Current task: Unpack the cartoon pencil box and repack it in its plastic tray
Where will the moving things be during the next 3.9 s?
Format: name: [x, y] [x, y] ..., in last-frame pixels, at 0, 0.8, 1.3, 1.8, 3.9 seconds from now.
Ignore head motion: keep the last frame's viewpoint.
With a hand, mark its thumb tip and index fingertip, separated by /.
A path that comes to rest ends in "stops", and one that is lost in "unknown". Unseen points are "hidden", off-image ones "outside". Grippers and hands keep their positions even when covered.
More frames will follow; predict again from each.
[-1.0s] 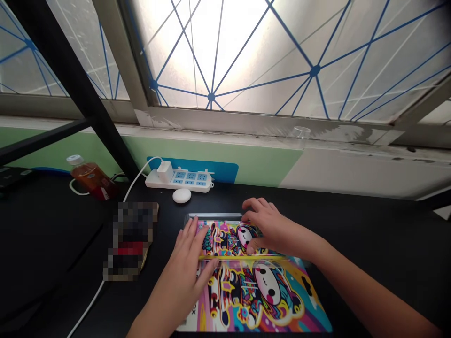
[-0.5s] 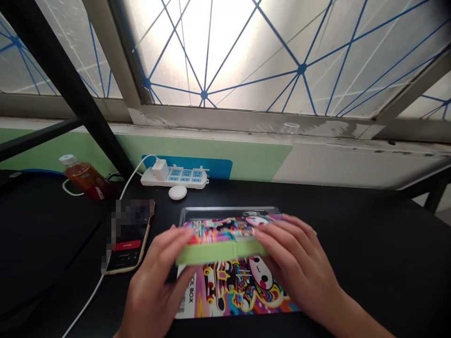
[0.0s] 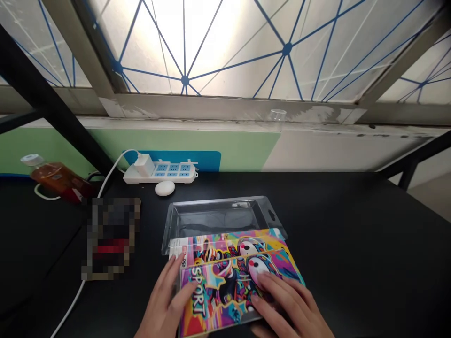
green cartoon pencil box: [236, 291] [240, 271] [241, 271] [238, 273] [269, 237]
left hand: [199, 313]/[196, 284] [194, 301]/[179, 244] [194, 311]/[193, 254] [200, 294]/[182, 247] [226, 248]/[212, 209]
right hand: [261, 316]/[251, 297] [276, 224]/[269, 214] [293, 275]/[288, 252] [279, 257]/[272, 238] [292, 255]/[293, 216]

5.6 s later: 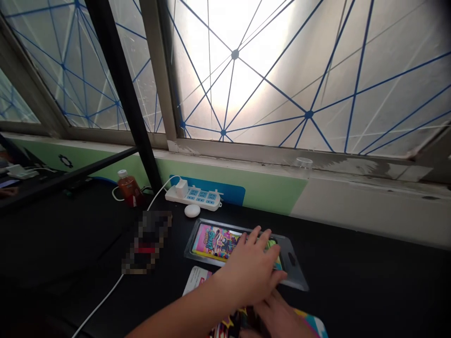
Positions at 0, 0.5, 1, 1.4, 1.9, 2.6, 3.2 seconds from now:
green cartoon pencil box: [236, 247] [234, 246] [220, 249] [216, 260] stops
printed cardboard backing card: [247, 317] [259, 314] [272, 310] [343, 327] [350, 325] [344, 307] [326, 302]
clear plastic tray: [243, 253] [239, 245] [224, 252] [219, 263] stops
left hand: [289, 277]/[280, 250] [244, 264]/[249, 242] [233, 252]/[236, 255] [237, 264]/[242, 259] [236, 264]/[245, 250] [236, 264]/[246, 251] [239, 263]/[247, 254]

